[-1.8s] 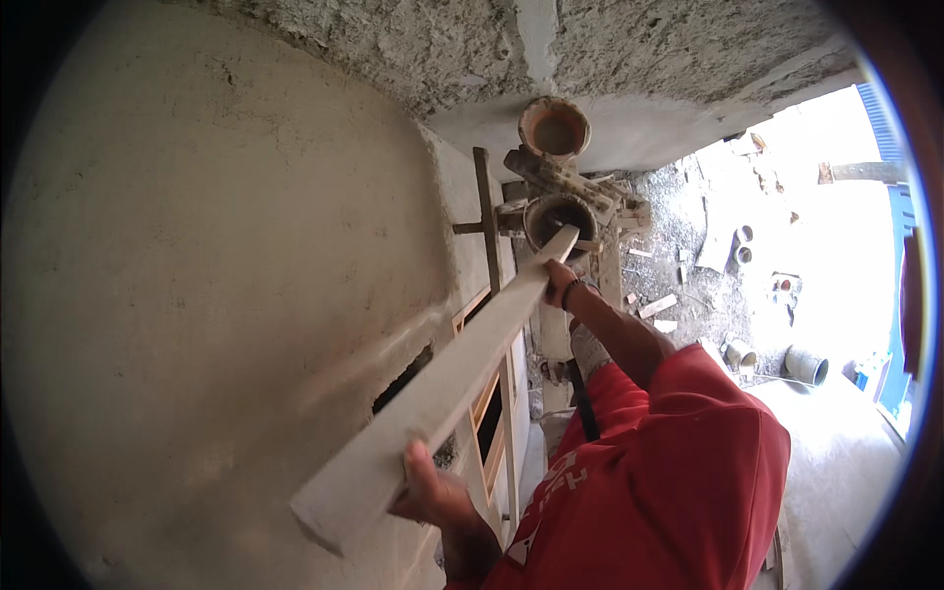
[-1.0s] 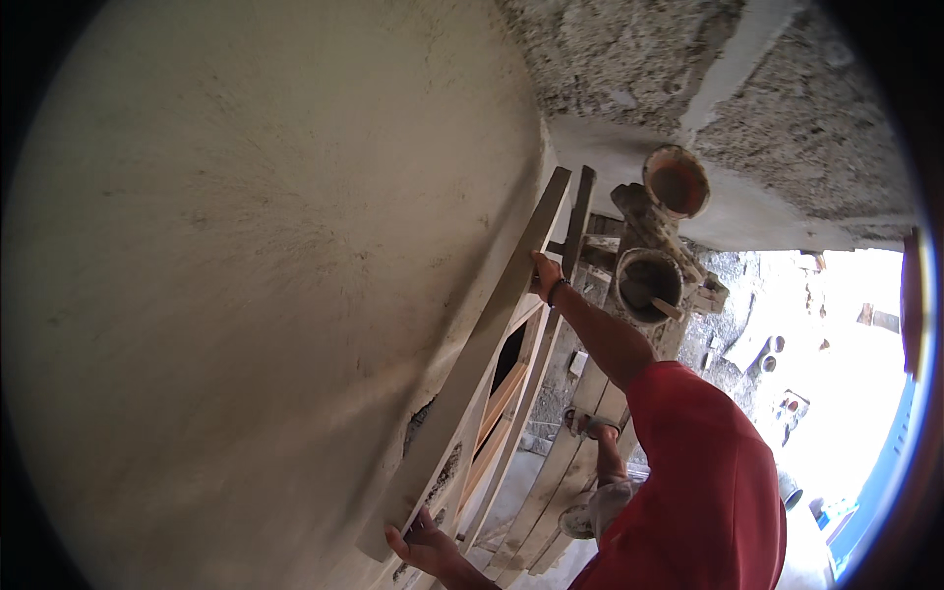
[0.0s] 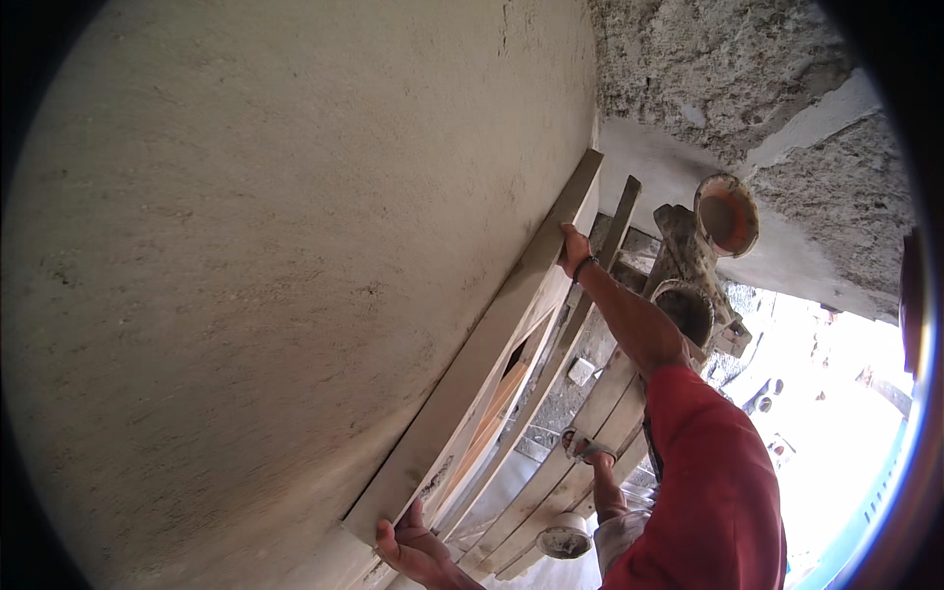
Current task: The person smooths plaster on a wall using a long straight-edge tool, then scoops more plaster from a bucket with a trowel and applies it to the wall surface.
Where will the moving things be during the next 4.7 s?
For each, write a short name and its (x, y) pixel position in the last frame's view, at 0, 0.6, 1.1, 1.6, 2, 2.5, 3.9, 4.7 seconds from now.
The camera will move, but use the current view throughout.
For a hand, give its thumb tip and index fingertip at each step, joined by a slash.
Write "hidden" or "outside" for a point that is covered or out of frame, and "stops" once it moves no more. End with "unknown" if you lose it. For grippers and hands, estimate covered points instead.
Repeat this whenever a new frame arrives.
long aluminum straight-edge: (479, 357) (467, 343) (443, 340) (411, 368) (332, 449) (245, 523) hidden outside
left hand: (381, 526)/(368, 504) (357, 541)/(349, 513) outside/(298, 567) outside/(287, 578) outside outside outside outside
right hand: (560, 222)/(550, 226) (562, 185)/(552, 192) (543, 165)/(538, 173) (536, 159)/(528, 170) (492, 134)/(494, 148) (378, 75)/(425, 99) unknown

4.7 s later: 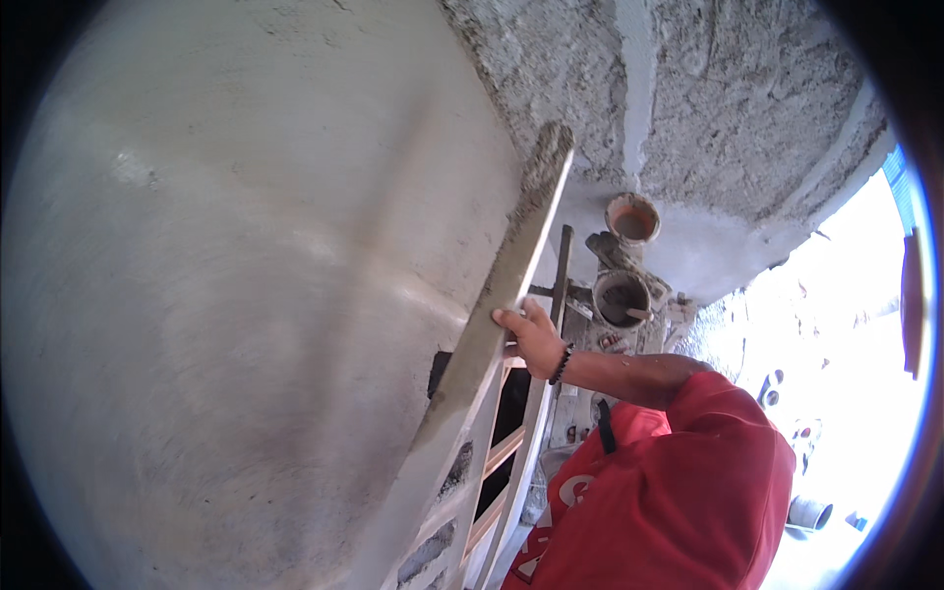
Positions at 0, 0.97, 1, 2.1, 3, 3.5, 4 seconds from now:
long aluminum straight-edge: (454, 406) (544, 309) (545, 309) (490, 343) (456, 316) (459, 271) (438, 254)
left hand: outside (516, 210)/(469, 208) (515, 211)/(466, 209) (361, 484)/(347, 467) (359, 396)/(359, 410) (366, 399)/(372, 404) (327, 429)/(335, 431)
right hand: (499, 312)/(499, 308) (599, 310)/(594, 313) (600, 310)/(594, 313) (557, 267)/(546, 274) (502, 272)/(499, 282) (497, 209)/(497, 218) (482, 192)/(480, 201)

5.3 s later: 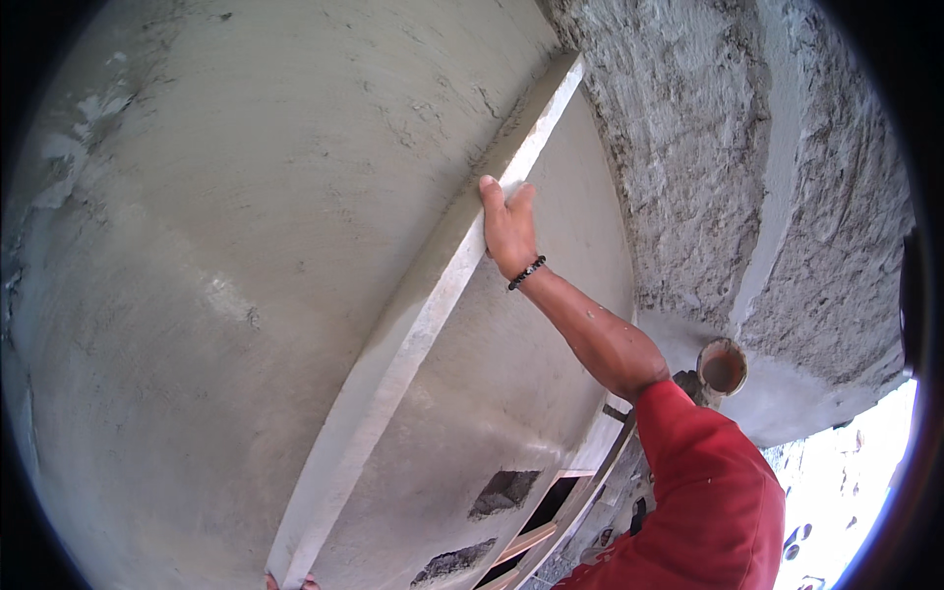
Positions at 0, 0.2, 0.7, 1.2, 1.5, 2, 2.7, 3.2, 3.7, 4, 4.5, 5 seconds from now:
long aluminum straight-edge: (401, 332) (338, 324) (253, 340) (190, 373) (171, 362) (227, 418) (508, 542) (605, 503) (631, 464) (606, 481) (514, 414) (472, 345)
left hand: (263, 578)/(272, 567) (237, 583)/(246, 571) (209, 567)/(221, 559) outside/(204, 580) outside outside outside outside/(451, 535) (692, 468)/(658, 394) (516, 551)/(503, 468) (327, 562)/(322, 550) (295, 570)/(277, 561)
right hand: (484, 176)/(507, 190) (438, 141)/(475, 154) (397, 55)/(435, 73) (291, 72)/(365, 75) (216, 121)/(279, 115) (222, 316)/(317, 264) (603, 466)/(594, 468) (657, 463)/(644, 465) (668, 456)/(659, 461) (669, 448)/(654, 449) (594, 336)/(587, 341) (547, 252)/(545, 263)

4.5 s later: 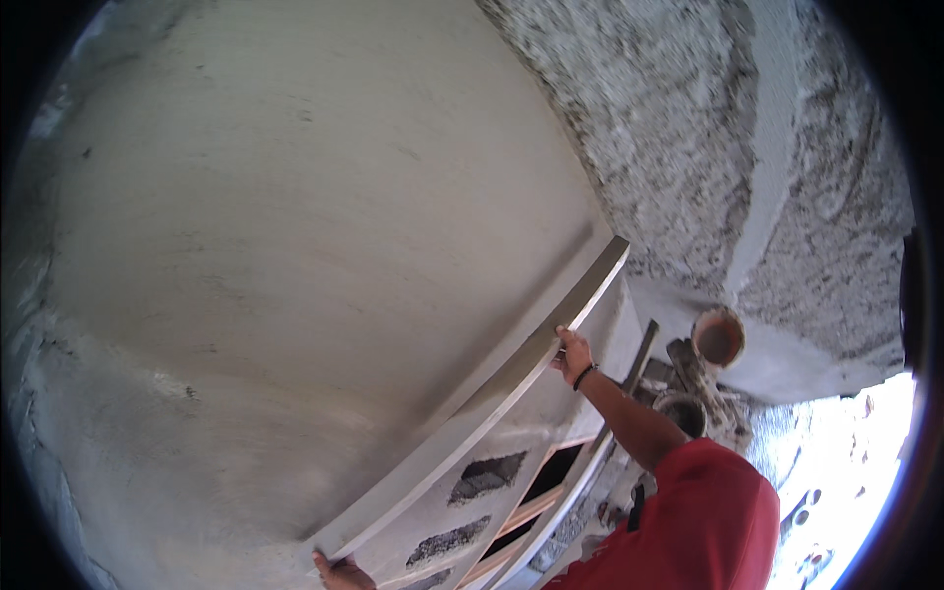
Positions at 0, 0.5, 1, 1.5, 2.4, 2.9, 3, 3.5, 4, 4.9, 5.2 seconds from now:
long aluminum straight-edge: (469, 419) (412, 362) (359, 338) (360, 363) (301, 357) (310, 362) (324, 358) (192, 315) (232, 356) (200, 365) (129, 325)
left hand: (314, 556)/(313, 545) (292, 563)/(279, 556) (238, 560)/(243, 565) (286, 548)/(257, 539) (259, 548)/(237, 545) (271, 554)/(247, 546) (277, 556)/(254, 549) (214, 534)/(188, 535) (237, 552)/(216, 549) (225, 553)/(207, 554) (184, 534)/(162, 535)
right hand: (559, 328)/(555, 331) (478, 261)/(487, 265) (434, 211)/(446, 221) (445, 225)/(459, 229) (381, 188)/(398, 198) (362, 209)/(389, 210) (368, 221)/(391, 224) (254, 84)/(311, 88) (264, 162)/(320, 161) (220, 152)/(264, 153) (181, 68)/(201, 91)

